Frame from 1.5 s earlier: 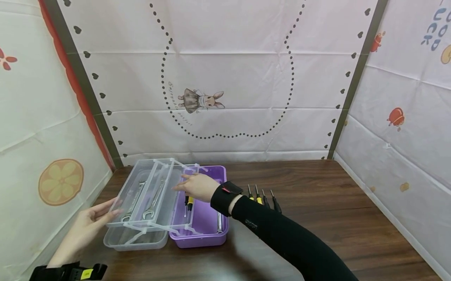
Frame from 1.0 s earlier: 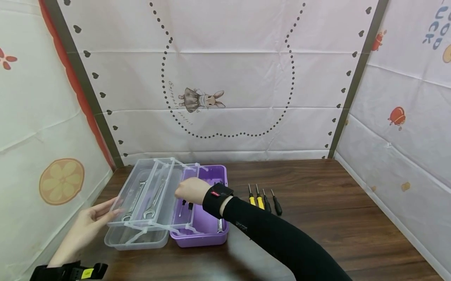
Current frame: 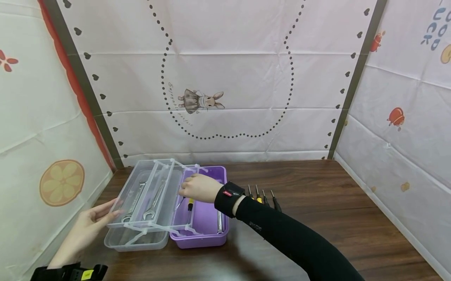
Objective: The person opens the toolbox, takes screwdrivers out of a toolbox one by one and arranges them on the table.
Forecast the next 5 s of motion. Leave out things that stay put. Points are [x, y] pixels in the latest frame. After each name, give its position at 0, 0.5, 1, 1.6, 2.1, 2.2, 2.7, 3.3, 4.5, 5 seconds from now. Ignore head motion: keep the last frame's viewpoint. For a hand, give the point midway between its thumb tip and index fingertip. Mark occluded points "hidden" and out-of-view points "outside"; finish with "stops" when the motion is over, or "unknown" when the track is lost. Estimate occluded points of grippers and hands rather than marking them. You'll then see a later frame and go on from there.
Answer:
black-handled screwdriver: [183, 199] [198, 185] [232, 177] [265, 182] [282, 196] [282, 197] [282, 200] [283, 203] stops
right hand: [178, 192] [195, 181] [224, 180] [257, 185] [273, 198] [273, 198] [273, 200] [275, 195] [246, 174] [218, 179]

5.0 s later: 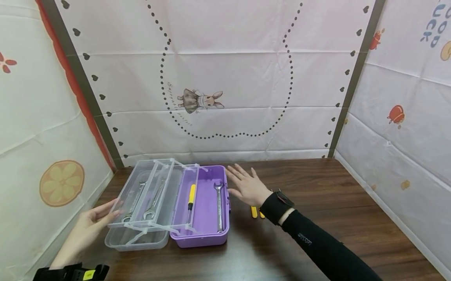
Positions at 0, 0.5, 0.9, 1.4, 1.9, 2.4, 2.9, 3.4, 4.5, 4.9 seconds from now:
yellow-handled screwdriver: [192, 199] [192, 199] [192, 199] [190, 203] [190, 206] hidden hidden hidden [192, 185] [215, 177]
right hand: [218, 179] [190, 185] [179, 193] [178, 190] [172, 194] [169, 198] [169, 200] [172, 199] [187, 183] [205, 179]

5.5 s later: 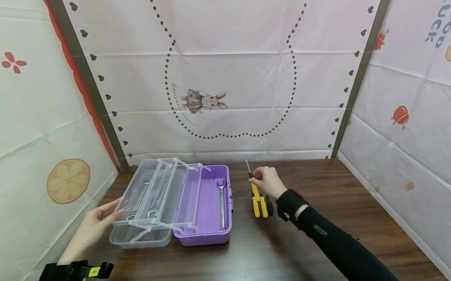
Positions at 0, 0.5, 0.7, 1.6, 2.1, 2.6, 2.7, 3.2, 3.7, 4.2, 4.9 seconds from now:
yellow-handled screwdriver: [254, 185] [280, 192] [287, 195] [294, 202] stops
left hand: [119, 201] [119, 201] [119, 201] [118, 201] [118, 201] [118, 200] [118, 201] [115, 202] [115, 208] [114, 207] [108, 198]
right hand: [242, 179] [268, 184] [275, 188] [283, 196] [283, 195] [272, 180] [267, 177] [243, 185] [226, 191] [221, 195] [219, 197]

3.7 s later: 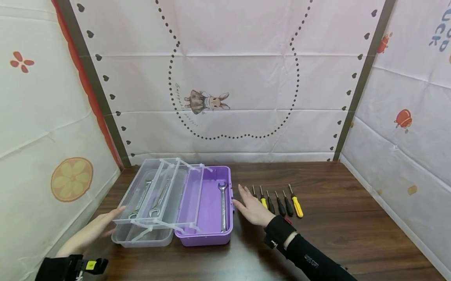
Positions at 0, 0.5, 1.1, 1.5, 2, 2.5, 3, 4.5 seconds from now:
purple toolbox with clear lid: [175, 204] [175, 204] [175, 202] [176, 200] [180, 199] [180, 199] [186, 198] [205, 199]
left hand: [118, 207] [116, 205] [111, 197] [116, 191] [125, 197] unknown
right hand: [228, 192] [223, 196] [221, 197] [221, 197] [221, 197] [221, 197] [222, 196] [228, 194]

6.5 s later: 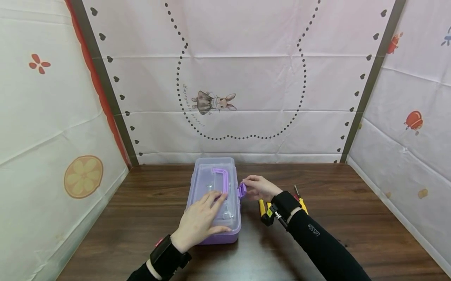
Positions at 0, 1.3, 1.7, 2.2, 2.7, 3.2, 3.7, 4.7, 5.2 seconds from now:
purple toolbox with clear lid: [214, 201] [214, 200] [214, 200] [214, 201] [214, 201] [214, 200] [213, 201] [199, 198] [185, 194]
right hand: [233, 183] [229, 191] [229, 190] [231, 189] [230, 189] [229, 190] [228, 191] [241, 186] [248, 189]

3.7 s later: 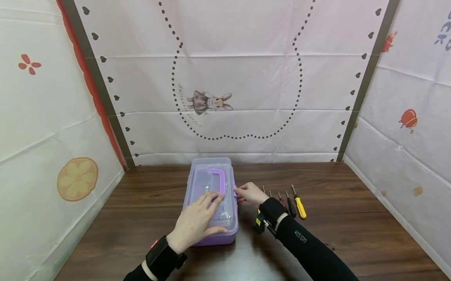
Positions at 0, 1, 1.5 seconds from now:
purple toolbox with clear lid: [210, 201] [195, 199] [181, 195]
left hand: [218, 211] [192, 211] [166, 205]
right hand: [225, 192] [238, 186] [245, 189]

